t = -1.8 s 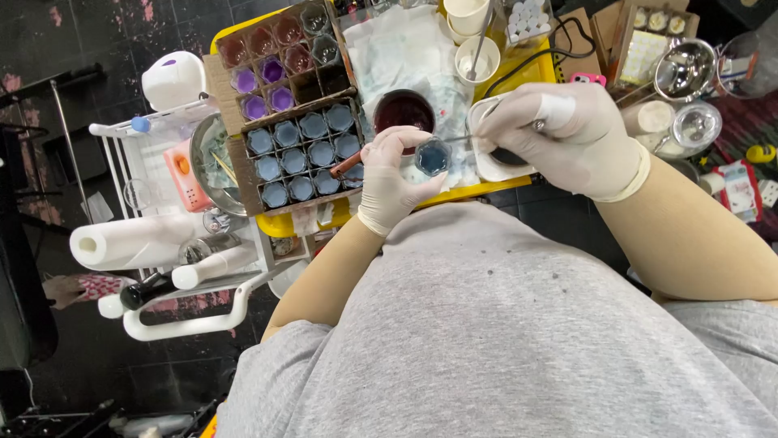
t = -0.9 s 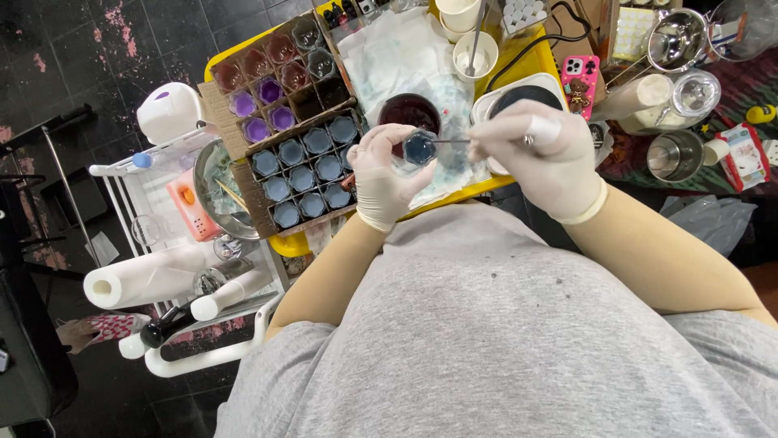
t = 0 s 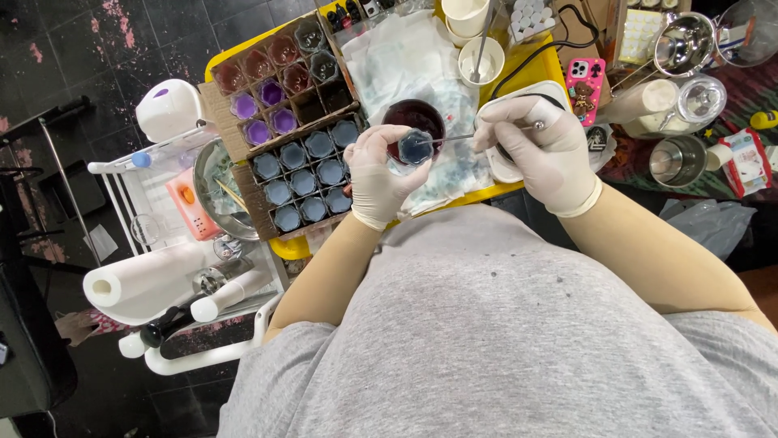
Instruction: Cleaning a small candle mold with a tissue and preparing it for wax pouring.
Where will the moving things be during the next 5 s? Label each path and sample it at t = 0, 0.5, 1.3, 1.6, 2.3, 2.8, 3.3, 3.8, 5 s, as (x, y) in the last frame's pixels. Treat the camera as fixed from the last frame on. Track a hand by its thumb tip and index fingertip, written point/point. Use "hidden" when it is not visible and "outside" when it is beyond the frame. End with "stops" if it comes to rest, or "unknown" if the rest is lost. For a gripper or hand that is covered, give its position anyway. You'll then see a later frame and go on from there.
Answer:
small faceted glass mold with blue wax: (415, 147) (404, 137) hidden hidden hidden hidden hidden hidden (333, 113)
thin metal stirring rod: (474, 135) (455, 131) (467, 129) (460, 126) (460, 121) (467, 108) (467, 109) (437, 142) (432, 130)
left hand: (426, 161)/(411, 137) (403, 161)/(389, 126) (398, 118)/(399, 100) (397, 107)/(392, 102) (386, 112)/(389, 108) (383, 117)/(392, 115) (380, 110)/(388, 114) (380, 111)/(380, 111) (347, 132)/(331, 101)
right hand: (501, 128)/(489, 119) (475, 124)/(466, 116) (487, 126)/(479, 118) (481, 126)/(472, 117) (486, 113)/(479, 102) (499, 92)/(493, 81) (500, 96)/(493, 85) (460, 154)/(453, 148) (454, 137)/(446, 131)

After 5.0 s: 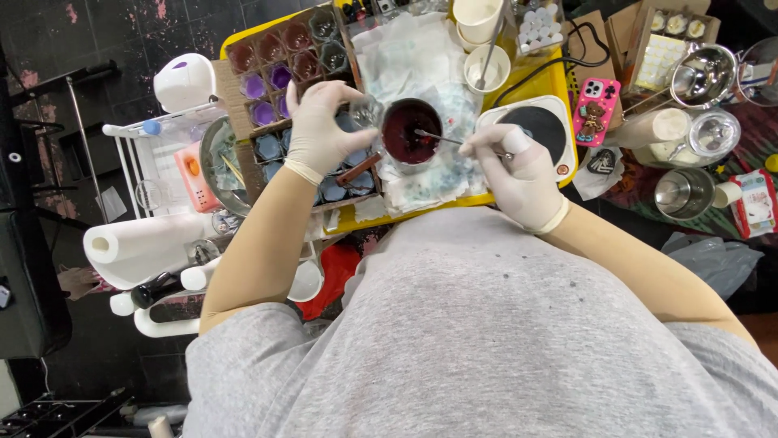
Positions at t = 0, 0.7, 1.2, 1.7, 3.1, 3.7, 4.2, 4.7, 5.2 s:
small faceted glass mold with blue wax: (365, 114) (291, 80) (324, 93) stops
small faceted glass mold with blue wax: (528, 139) (528, 139) (528, 139) (528, 139) (528, 139) (528, 139) (520, 151) stops
thin metal stirring rod: (459, 142) (447, 143) (460, 136) (472, 128) (507, 153) (583, 159) (578, 153) (549, 151) (543, 151)
left hand: (375, 134)/(363, 103) (321, 100)/(296, 81) (318, 91)/(293, 86) (348, 128)/(331, 121) (372, 141)/(356, 131) (508, 180)/(496, 134) (515, 177)/(499, 147) stops
right hand: (480, 151)/(474, 145) (478, 148)/(471, 138) (484, 143)/(475, 136) (491, 133)/(482, 119) (546, 179)/(527, 174) (616, 159)/(625, 148) (605, 151)/(611, 140) (554, 151)/(554, 141) (546, 154)/(543, 149)

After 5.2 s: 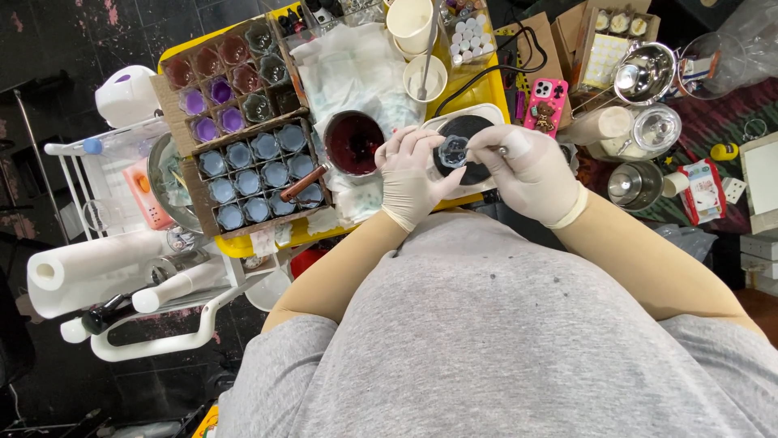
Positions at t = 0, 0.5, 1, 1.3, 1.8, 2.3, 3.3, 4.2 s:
small faceted glass mold with blue wax: (453, 151) (449, 151) (439, 148) (423, 153) (390, 165) (354, 153) (348, 172) (343, 169)
thin metal stirring rod: (477, 150) (477, 148) (473, 147) (475, 143) (424, 156) (374, 181) (389, 171) (392, 151)
left hand: (461, 172)/(441, 144) (458, 171)/(436, 141) (451, 166)/(426, 138) (436, 169)/(413, 142) (410, 178)/(390, 151) (380, 175)/(362, 141) (371, 193)/(364, 165) (367, 187)/(351, 156)
right hand: (479, 152)/(476, 148) (485, 150)/(484, 147) (488, 144)/(485, 138) (503, 132)/(504, 123) (438, 154)/(433, 152) (382, 200)/(375, 194) (407, 164)/(412, 172) (412, 149)/(411, 152)

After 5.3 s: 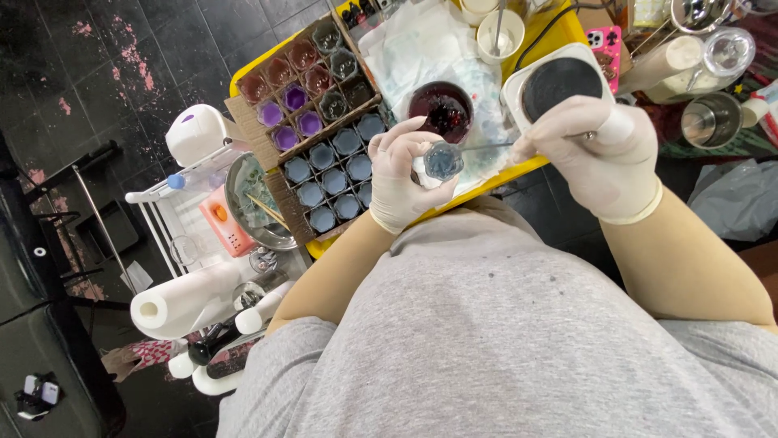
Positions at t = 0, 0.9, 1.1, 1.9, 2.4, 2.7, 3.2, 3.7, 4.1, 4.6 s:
small faceted glass mold with blue wax: (441, 161) (467, 143) (470, 141) (475, 147) (475, 150) (474, 150) (476, 152) (476, 153) (486, 162) (480, 156)
thin metal stirring rod: (504, 145) (536, 133) (540, 142) (545, 140) (542, 137) (538, 144) (523, 133) (531, 128) (509, 116) (513, 117)
left hand: (452, 172)/(427, 151) (483, 148)/(451, 143) (486, 144)/(453, 143) (491, 143)/(460, 147) (491, 153)/(460, 151) (492, 155)/(460, 152) (492, 158)/(458, 150) (490, 163)/(458, 147) (498, 179)/(475, 150) (492, 173)/(470, 148)
right hand: (537, 136)/(539, 141) (566, 137)/(572, 138) (560, 152)/(564, 152) (570, 146)/(571, 147) (568, 136)/(570, 135) (565, 141)/(563, 143) (541, 137)/(541, 134) (552, 121)/(552, 116) (514, 87)/(505, 84) (526, 98)/(515, 97)

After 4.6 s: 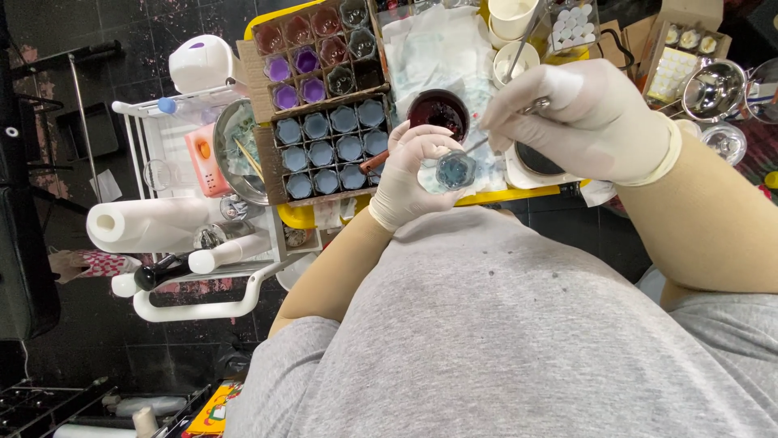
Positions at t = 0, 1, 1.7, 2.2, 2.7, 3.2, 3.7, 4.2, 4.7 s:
thin metal stirring rod: (489, 139) (493, 119) (500, 108) (500, 113) (501, 109) (502, 101) (495, 109) (481, 127) (485, 128)
left hand: (462, 190)/(448, 159) (411, 143)/(406, 116) (417, 105)/(428, 99) (418, 102)/(431, 98) (423, 98)/(432, 95) (419, 91)/(420, 100) (420, 95)/(427, 92) (407, 129)/(426, 92) (409, 104)/(420, 95)
right hand: (505, 124)/(495, 121) (524, 106)/(522, 99) (537, 99)/(537, 90) (534, 102)/(537, 94) (539, 97)/(539, 88) (549, 85)/(547, 76) (535, 98)/(533, 90) (511, 132)/(512, 124) (519, 124)/(521, 119)

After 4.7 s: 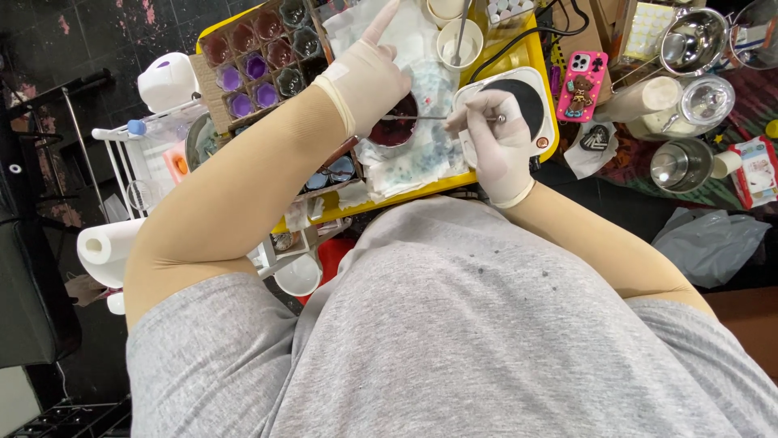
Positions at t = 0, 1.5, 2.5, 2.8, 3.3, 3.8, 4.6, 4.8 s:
small faceted glass mold with blue wax: hidden (384, 114) (208, 74) (231, 68) (257, 57) stops
thin metal stirring rod: (438, 118) (410, 144) (415, 136) (416, 136) (414, 140) (407, 143) (410, 107) (421, 97)
left hand: (362, 102)/(373, 91) (366, 137)/(373, 85) (300, 86)/(275, 67) (314, 85)/(287, 67) (324, 88)/(297, 77) (318, 118)/(297, 101) (325, 135)/(311, 119) (324, 138)/(311, 123)
right hand: (472, 110)/(472, 105) (440, 188)/(429, 182) (450, 158)/(439, 159) (448, 159)/(439, 161) (442, 168)/(430, 164) (431, 205)/(414, 191) (415, 182)/(397, 168) (421, 174)/(404, 162)

